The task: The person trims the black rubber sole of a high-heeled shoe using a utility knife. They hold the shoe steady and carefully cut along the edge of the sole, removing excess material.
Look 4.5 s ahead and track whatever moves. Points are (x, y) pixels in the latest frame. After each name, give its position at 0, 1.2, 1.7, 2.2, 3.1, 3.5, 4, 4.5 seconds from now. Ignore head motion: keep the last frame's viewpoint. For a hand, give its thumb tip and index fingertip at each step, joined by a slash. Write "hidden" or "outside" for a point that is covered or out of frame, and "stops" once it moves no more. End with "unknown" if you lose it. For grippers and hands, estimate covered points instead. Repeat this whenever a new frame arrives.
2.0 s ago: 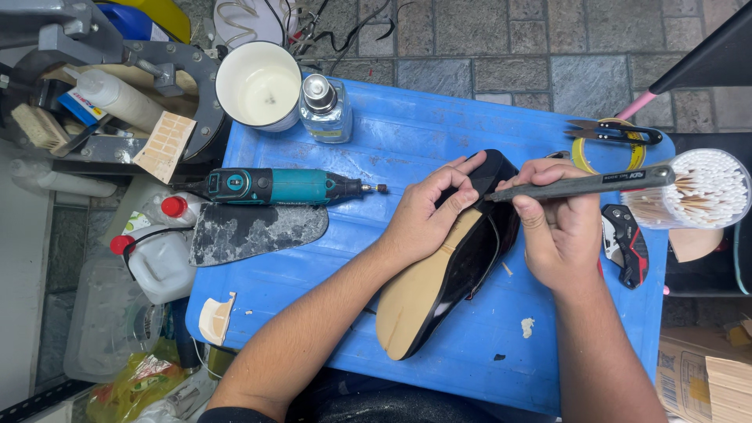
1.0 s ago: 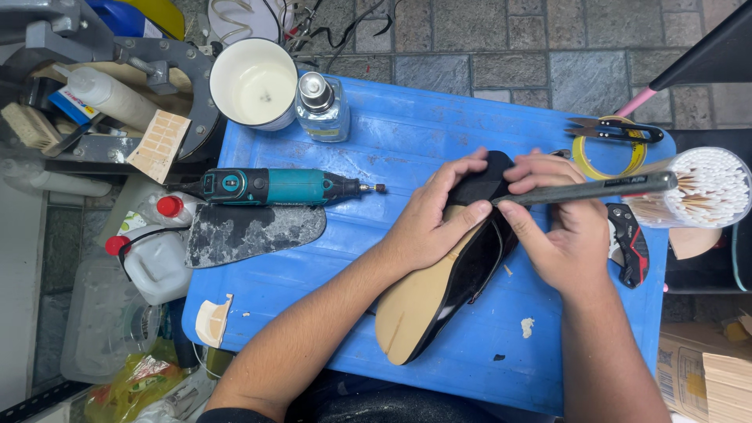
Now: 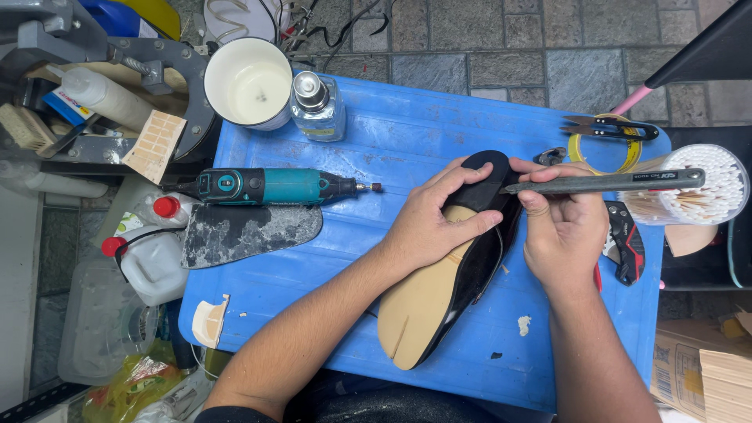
black patent shoe with tan sole: (449, 261) (449, 260) (445, 264) (458, 255) (489, 203) (486, 202) (493, 196) (492, 191)
grey and red utility knife: (603, 183) (602, 181) (578, 176) (617, 194) (597, 172) (569, 179) (524, 176) (514, 177)
left hand: (498, 221)/(488, 170) (489, 204)/(492, 162) (480, 223)/(480, 142) (470, 210)/(464, 144) (473, 143)/(425, 107) (470, 133)/(469, 130) (465, 132)/(465, 135) (465, 126)/(465, 133)
right hand: (520, 188)/(539, 176) (530, 193)/(542, 176) (523, 189)/(540, 176) (565, 187)/(589, 182) (585, 164)/(593, 129) (554, 191)/(593, 154) (512, 177)/(516, 162) (490, 172)/(497, 153)

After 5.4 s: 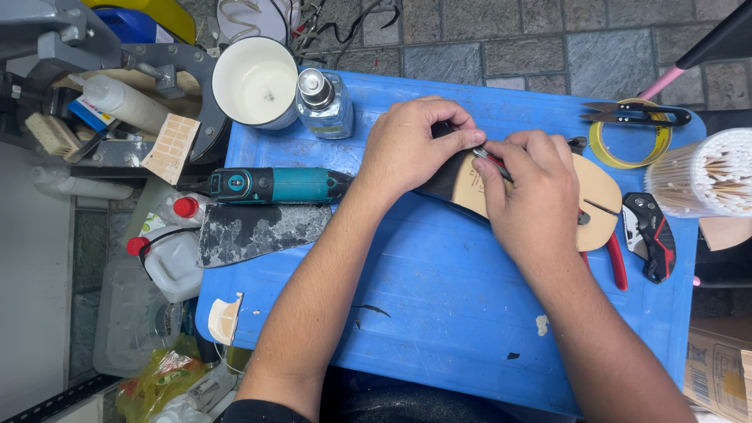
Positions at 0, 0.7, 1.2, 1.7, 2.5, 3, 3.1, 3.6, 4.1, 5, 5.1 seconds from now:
grey and red utility knife: (519, 183) (517, 185) (516, 189) (530, 183) (515, 185) (513, 186) (514, 186) (512, 189) (512, 192) (529, 188) (541, 184)
left hand: (484, 138)/(468, 131) (483, 140)/(465, 133) (474, 131)/(470, 131) (472, 129)/(468, 130) (468, 123)/(475, 114) (468, 118)/(470, 117) (467, 118)/(471, 117) (467, 119)/(470, 118) (467, 119)/(469, 118) (474, 136)/(475, 141) (475, 139)/(473, 142)
right hand: (476, 165)/(488, 148) (478, 172)/(487, 157) (478, 179)/(483, 162) (495, 166)/(505, 150) (475, 168)/(483, 151) (476, 172)/(482, 155) (476, 173)/(482, 155) (476, 177)/(481, 159) (475, 181)/(479, 162) (497, 181)/(505, 164) (507, 170)/(517, 159)

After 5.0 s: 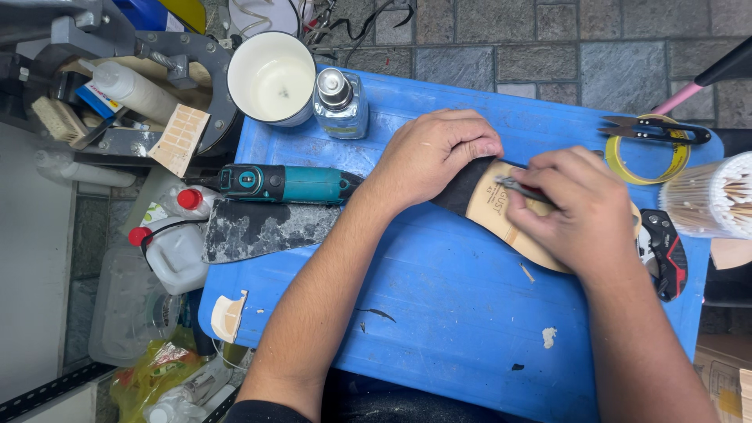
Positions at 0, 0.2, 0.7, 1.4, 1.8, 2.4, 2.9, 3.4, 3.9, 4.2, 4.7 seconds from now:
grey and red utility knife: (546, 200) (560, 196) (543, 199) (537, 208) (536, 210) (534, 212) (535, 212) (532, 210) (535, 209) stops
left hand: (494, 144)/(494, 149) (495, 147)/(492, 149) (498, 157)/(494, 153) (501, 165)/(493, 159) stops
right hand: (514, 190)/(523, 174) (525, 180)/(536, 169) (502, 176)/(511, 159) (503, 185)/(508, 173) (506, 189)/(503, 173) (509, 187)/(510, 172) (507, 183)/(508, 167) (502, 184)/(509, 168) (503, 192)/(505, 172) (504, 199)/(506, 178) (509, 197)/(517, 179)

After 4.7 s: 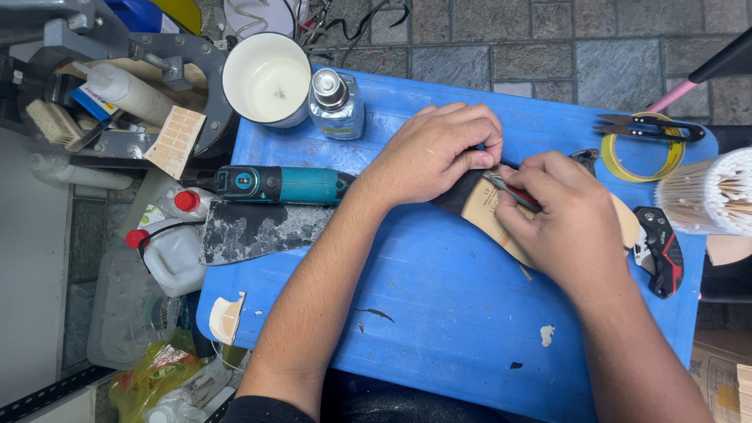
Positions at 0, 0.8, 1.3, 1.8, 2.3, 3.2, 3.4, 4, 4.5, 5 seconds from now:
black patent shoe with tan sole: (511, 208) (508, 212) (519, 207) (532, 214) (536, 218) stops
grey and red utility knife: (532, 203) (570, 221) (535, 230) (524, 247) (510, 262) (510, 266) (505, 261) (503, 260) (508, 264) (505, 258)
left hand: (496, 162)/(488, 156) (482, 189)/(446, 149) (478, 201)/(440, 189) (476, 206)/(456, 209) (468, 220)/(446, 221) stops
right hand: (503, 193)/(511, 175) (566, 209)/(593, 182) (518, 229)/(530, 199) (504, 237)/(514, 215) (485, 250)/(485, 224) (486, 253)/(484, 231) (480, 247)/(478, 223) (482, 244)/(478, 228) (488, 249)/(487, 237) (484, 244)/(482, 224)

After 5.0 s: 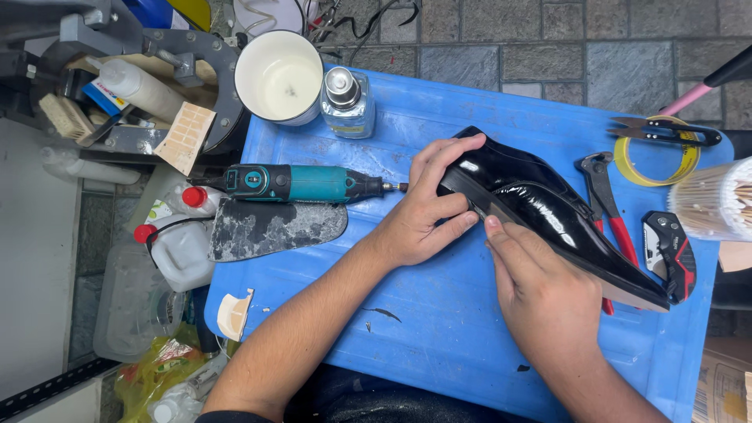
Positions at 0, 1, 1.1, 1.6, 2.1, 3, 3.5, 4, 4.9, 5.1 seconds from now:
black patent shoe with tan sole: (550, 220) (565, 237) (568, 250) (550, 248) stops
grey and red utility knife: (515, 260) (542, 285) (547, 296) (638, 211) (617, 207) (564, 263) (554, 262) (573, 268) (557, 261) (561, 264)
left hand: (477, 222)/(458, 222) (503, 233)/(473, 231) (509, 233)/(478, 230) (513, 207)/(480, 179) (500, 201)/(488, 197) stops
right hand: (494, 245)/(491, 225) (526, 289)/(529, 275) (535, 312)/(533, 293) (650, 236)/(660, 195) (590, 191)/(600, 160) (536, 246)/(540, 226) (521, 234)/(531, 225) (535, 239)/(548, 233) (523, 234)/(537, 232) (525, 237)/(537, 235)

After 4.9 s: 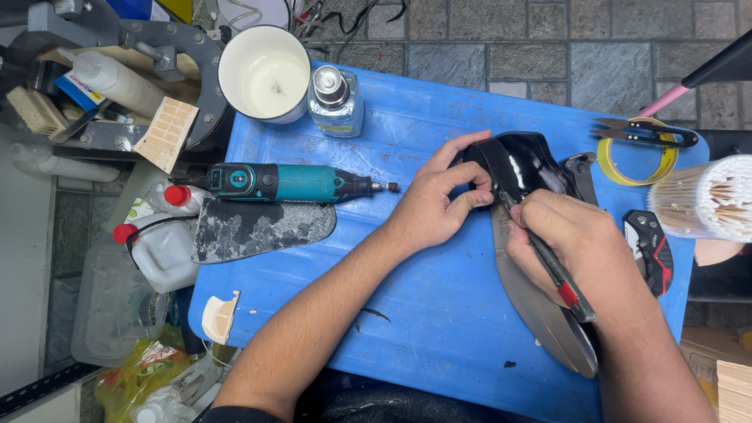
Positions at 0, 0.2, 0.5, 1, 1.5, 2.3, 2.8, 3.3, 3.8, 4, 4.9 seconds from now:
grey and red utility knife: (546, 257) (550, 261) (568, 260) (550, 248) (555, 262) (611, 257) (578, 243) (568, 245) (572, 239) (566, 243) (586, 251)
left hand: (490, 199)/(480, 193) (490, 199)/(481, 193) (490, 198)/(481, 192) (491, 200)/(482, 193) (489, 201)/(481, 195) (521, 191)/(477, 191) (498, 186)/(483, 182) (498, 182)/(492, 176) (504, 187)/(497, 181) stops
right hand: (513, 231)/(527, 229) (515, 234)/(527, 232) (528, 231)/(543, 230) (516, 222)/(524, 218) (514, 237)/(530, 235) (580, 227)/(556, 200) (535, 203)/(542, 190) (523, 208)/(533, 192) (524, 203)/(537, 192) (524, 204)/(539, 195) (533, 213)/(549, 211)

